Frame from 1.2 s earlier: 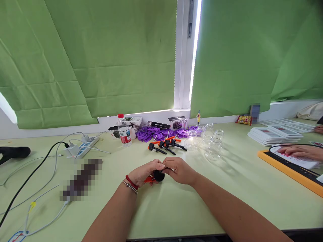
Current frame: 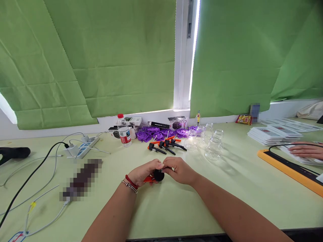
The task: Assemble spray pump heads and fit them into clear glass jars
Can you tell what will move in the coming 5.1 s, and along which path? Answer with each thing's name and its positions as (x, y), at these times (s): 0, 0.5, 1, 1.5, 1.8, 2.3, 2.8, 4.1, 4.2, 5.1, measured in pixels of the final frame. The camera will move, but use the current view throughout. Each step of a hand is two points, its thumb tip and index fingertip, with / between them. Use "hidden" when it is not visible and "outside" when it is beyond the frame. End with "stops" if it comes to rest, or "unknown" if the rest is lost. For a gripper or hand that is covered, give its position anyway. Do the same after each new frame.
black and orange spray pump head with tube: (157, 175) (158, 175) (158, 175) (157, 175) (158, 174) (158, 175) (157, 174) (155, 157) (155, 157) hidden
left hand: (163, 164)/(163, 169) (163, 164)/(162, 169) (163, 165)/(162, 169) (163, 164)/(163, 169) (162, 164)/(163, 169) (162, 163)/(163, 168) (162, 163)/(163, 168) (159, 155)/(155, 155) (159, 155)/(155, 155) unknown
right hand: (163, 170)/(162, 173) (165, 170)/(161, 173) (164, 170)/(164, 174) (164, 178)/(165, 174) (164, 180)/(165, 172) (164, 179)/(166, 173) (164, 178)/(166, 172) (168, 164)/(169, 168) (167, 164)/(169, 168) (168, 168)/(166, 161)

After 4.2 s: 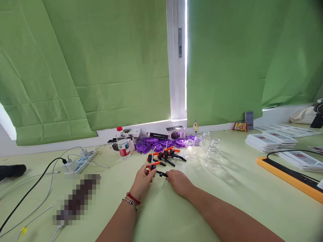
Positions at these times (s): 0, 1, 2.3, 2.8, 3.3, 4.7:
black and orange spray pump head with tube: (154, 170) hidden (141, 161) stops
right hand: (167, 177)/(168, 181) (168, 181)/(166, 174) (178, 174)/(187, 162) (184, 173)/(192, 162) unknown

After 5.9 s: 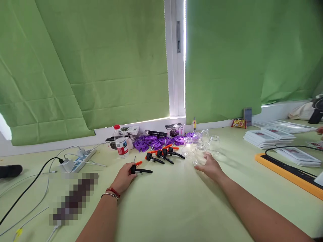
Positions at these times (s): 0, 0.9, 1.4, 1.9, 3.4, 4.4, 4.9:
black and orange spray pump head with tube: (135, 169) (146, 166) (151, 169) (157, 172) (155, 176) stops
clear glass jar: (200, 157) (180, 167) (178, 170) (175, 174) stops
left hand: (135, 175)/(137, 164) (151, 171)/(146, 162) (156, 175)/(152, 165) (162, 178)/(159, 168) (157, 168)/(157, 177) stops
right hand: (197, 165)/(203, 153) (191, 177)/(181, 161) (192, 176)/(179, 161) (186, 180)/(175, 163) (180, 185)/(176, 167) (181, 185)/(178, 162) (181, 190)/(177, 166)

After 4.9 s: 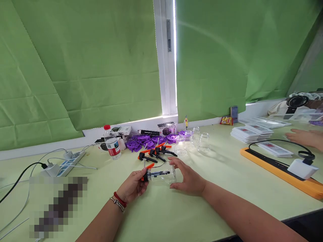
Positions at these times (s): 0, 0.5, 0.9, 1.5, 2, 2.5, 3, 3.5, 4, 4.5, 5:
left hand: (147, 167)/(148, 178) (152, 170)/(152, 177) (149, 169)/(150, 176) (148, 168)/(149, 176) (149, 168)/(149, 175) (149, 169)/(150, 174) (149, 169)/(149, 175) (151, 170)/(150, 175) (150, 169)/(151, 175) (149, 170)/(149, 176) (151, 172)/(149, 178)
right hand: (172, 188)/(169, 165) (174, 170)/(170, 161) (173, 177)/(169, 161) (174, 180)/(170, 160) (174, 179)/(170, 158) (174, 172)/(169, 163) (174, 168)/(169, 160) (173, 176)/(170, 158) (174, 170)/(169, 161) (173, 174)/(169, 158) (174, 165)/(168, 162)

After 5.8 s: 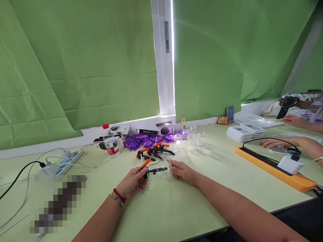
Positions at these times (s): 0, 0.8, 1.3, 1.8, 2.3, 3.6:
right hand: (171, 166)/(165, 162) (170, 163)/(166, 160) (170, 171)/(167, 155) (170, 167)/(166, 159) (170, 173)/(167, 154) (170, 168)/(165, 159)

